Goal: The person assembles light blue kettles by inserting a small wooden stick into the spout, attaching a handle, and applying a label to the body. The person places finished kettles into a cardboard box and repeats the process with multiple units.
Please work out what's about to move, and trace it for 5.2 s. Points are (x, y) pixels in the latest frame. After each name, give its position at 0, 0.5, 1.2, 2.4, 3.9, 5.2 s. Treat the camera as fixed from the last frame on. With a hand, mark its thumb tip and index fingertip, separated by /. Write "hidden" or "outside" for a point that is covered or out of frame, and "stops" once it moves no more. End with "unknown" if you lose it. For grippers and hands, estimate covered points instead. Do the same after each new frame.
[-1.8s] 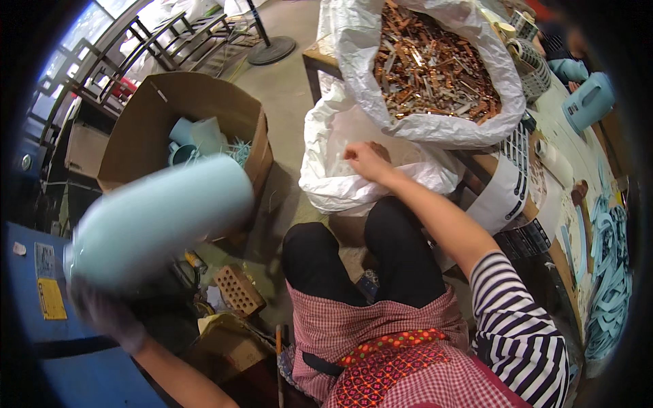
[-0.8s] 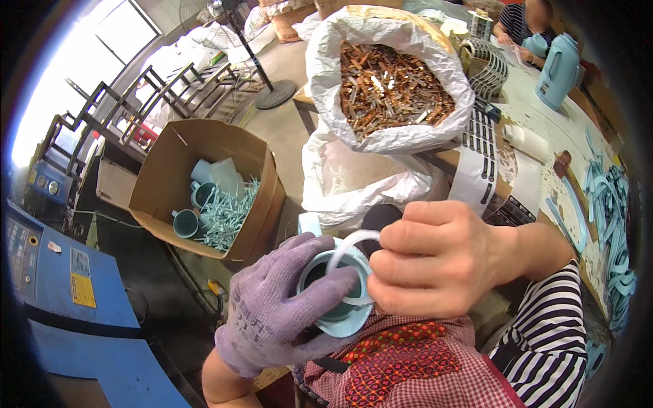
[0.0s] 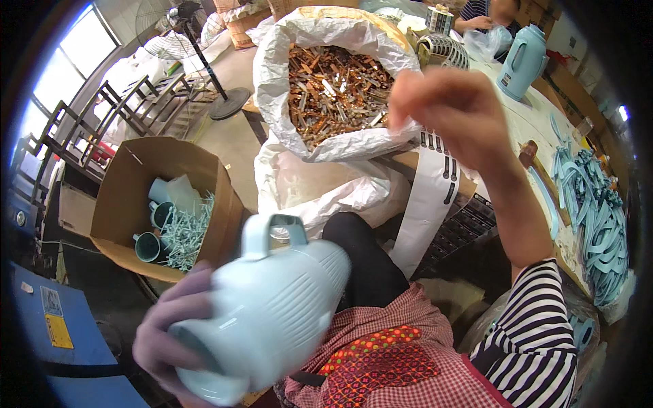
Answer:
light blue kettle body: (267, 311) (325, 297) (321, 306) (349, 316) (362, 316) (461, 232)
small copper trim strip: hidden hidden hidden (366, 111) (336, 287) (471, 181)
wooden-handled mallet: (543, 175) (543, 175) (543, 175) (543, 175) (543, 175) (478, 151)
left hand: (235, 362)/(214, 321) (313, 338)/(285, 309) (331, 366)/(305, 332) (303, 299)/(305, 285) (316, 293)/(314, 265) (381, 171)/(381, 174)
right hand: (413, 143)/(397, 134) (386, 111)/(385, 109) (326, 345)/(321, 338) (372, 115)/(368, 109) (351, 284)/(361, 280) (480, 165)/(472, 143)

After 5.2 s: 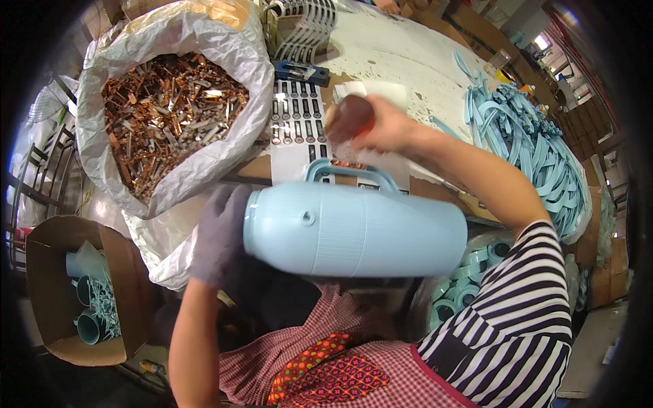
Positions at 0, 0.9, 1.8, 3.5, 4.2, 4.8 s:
light blue kettle body: (352, 231) (224, 334) (207, 336) (228, 334) (234, 319) (233, 319)
wooden-handled mallet: (352, 122) (451, 122) stops
narrow black brand sticker: hidden (327, 148) (198, 330) hidden hidden hidden
rectangular product label: hidden hidden hidden hidden (376, 192) (287, 370)
left hand: (228, 196)/(234, 195) (158, 272)/(164, 288) (170, 321)/(158, 300) (141, 282)/(153, 280) (156, 259)/(165, 266) (163, 257)/(171, 263)
right hand: (357, 140)/(342, 115) (323, 142)/(323, 133) (201, 324)/(205, 321) (332, 142)/(332, 130) (373, 202)/(376, 200) (279, 363)/(280, 359)

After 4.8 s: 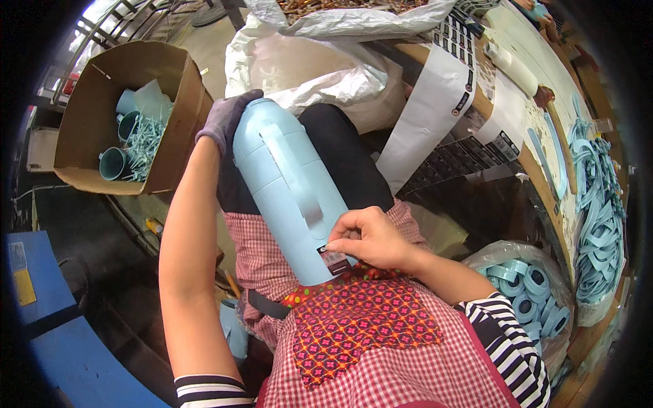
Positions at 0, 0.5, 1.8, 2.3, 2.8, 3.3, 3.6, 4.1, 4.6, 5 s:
light blue kettle body: (291, 189) (243, 197) (285, 195) (276, 183) (271, 173) (281, 179) (232, 206) (294, 224) (294, 224) (296, 232)
narrow black brand sticker: hidden hidden hidden hidden (182, 161) (183, 183) (211, 278) hidden hidden hidden
rectangular product label: (334, 259) (271, 265) (338, 215) (360, 231) hidden hidden hidden hidden hidden hidden
light blue round base cap: hidden hidden (441, 180) (452, 160) (432, 168) (387, 164) (359, 177) hidden hidden hidden
light blue U-shaped carry handle: (551, 161) (551, 161) (551, 161) (551, 161) (551, 161) (551, 161) (551, 161) (462, 177) (218, 87) (267, 94)
left hand: (256, 93)/(258, 106) (201, 102)/(218, 108) (177, 213)/(188, 191) (148, 201)/(158, 174) (144, 201)/(153, 176) (142, 207)/(160, 180) (152, 241)/(136, 201) (310, 159)/(305, 54) (196, 188)/(195, 186) (250, 204)/(245, 198)
right hand: (331, 246)/(331, 243) (399, 205)/(418, 191) (413, 258)/(437, 204) (460, 197)/(445, 171) (431, 235)/(432, 193) (471, 207)/(447, 149) (483, 141)/(473, 144) (534, 96)/(494, 89) (292, 161)/(314, 162) (328, 130)/(330, 155)

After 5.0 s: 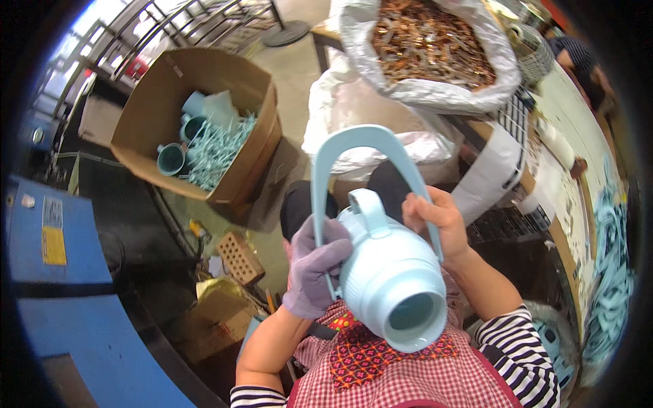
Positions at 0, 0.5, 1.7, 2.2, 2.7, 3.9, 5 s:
light blue kettle body: (388, 275) (495, 259) (586, 84) hidden hidden hidden hidden
light blue kettle body: (259, 345) (259, 345) (259, 345) (259, 345) (257, 345) (278, 287) (196, 202)
light blue U-shaped carry handle: (369, 153) (353, 309) hidden hidden hidden hidden hidden
roll of product labels: (554, 143) (554, 143) (540, 127) hidden hidden (558, 123) (558, 123)
left hand: (345, 245)/(339, 239) (349, 264)/(335, 247) (500, 233)/(495, 214) (321, 275)/(317, 264) (260, 358)/(255, 358) (169, 259)/(187, 249) (120, 278)/(127, 253)
right hand: (416, 198)/(412, 216) (443, 167)/(396, 168) (539, 146)/(540, 118) unknown

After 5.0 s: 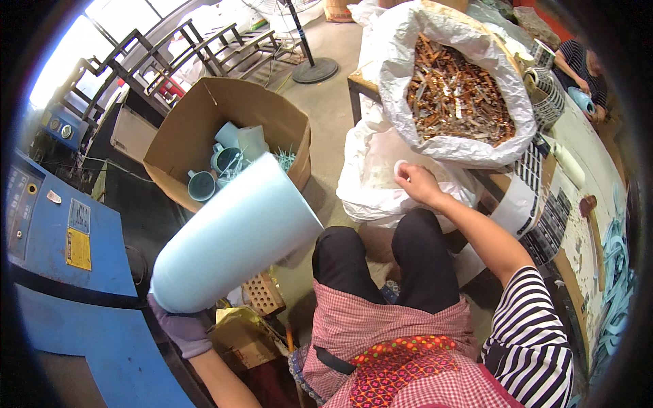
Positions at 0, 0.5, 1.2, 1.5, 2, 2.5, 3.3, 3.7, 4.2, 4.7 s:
light blue kettle body: (235, 237) (414, 325) (392, 324) (415, 297) (391, 290) (389, 287) (401, 309) (405, 305) (390, 306) (390, 303)
white gasket ring: (402, 170) (422, 306) hidden hidden hidden hidden hidden hidden hidden hidden
small copper trim strip: hidden hidden hidden hidden (406, 254) (369, 321) hidden hidden hidden hidden
small copper trim strip: hidden hidden hidden hidden hidden hidden hidden (454, 105) (381, 269) (378, 267)
left hand: (148, 295)/(158, 273) (403, 342)/(404, 309) (384, 379)/(375, 317) (359, 343)/(353, 303) (370, 339)/(363, 309) (376, 341)/(359, 309) (357, 307)/(353, 292) (366, 286)/(371, 272) (367, 269)/(374, 260) (364, 263)/(377, 257)
right hand: (395, 179)/(400, 178) (450, 322)/(451, 315) (532, 243)/(517, 236) (456, 108)/(462, 111) (428, 260)/(422, 247) (388, 332)/(381, 322) (454, 124)/(456, 124) (455, 107)/(456, 107) (388, 276)/(390, 269) (394, 269)/(397, 264)

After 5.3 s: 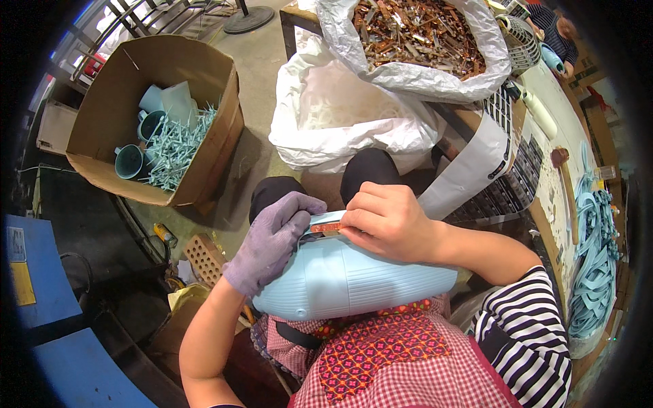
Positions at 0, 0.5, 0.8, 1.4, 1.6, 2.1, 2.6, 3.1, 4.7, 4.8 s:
light blue kettle body: (352, 275) (371, 278) (480, 213) (492, 207) (490, 205) (496, 205) (357, 225) (347, 236) (338, 217) (338, 217)
small copper trim strip: (326, 227) (341, 229) (506, 166) (508, 160) (509, 158) (480, 168) (438, 183) (382, 202) hidden hidden
wooden-handled mallet: (567, 186) (567, 186) (567, 186) (536, 147) (536, 144) (522, 136) (552, 176) (562, 194) stops
narrow black brand sticker: hidden hidden hidden hidden hidden hidden hidden (491, 114) (333, 212) (333, 212)
left hand: (310, 220)/(319, 211) (325, 239)/(323, 209) (422, 150)/(412, 138) (434, 143)/(438, 132) (431, 141)/(435, 129) (442, 135)/(437, 126) (352, 159)/(315, 118) (301, 149)/(300, 117) (317, 199)/(296, 153) (322, 205)/(296, 153)
right hand: (347, 230)/(354, 225) (361, 228)/(362, 226) (529, 153)/(524, 143) (519, 169)/(519, 132) (524, 166)/(523, 139) (510, 154)/(508, 124) (545, 166)/(551, 147) (495, 110)/(494, 104) (344, 209)/(344, 209) (344, 209)/(345, 209)

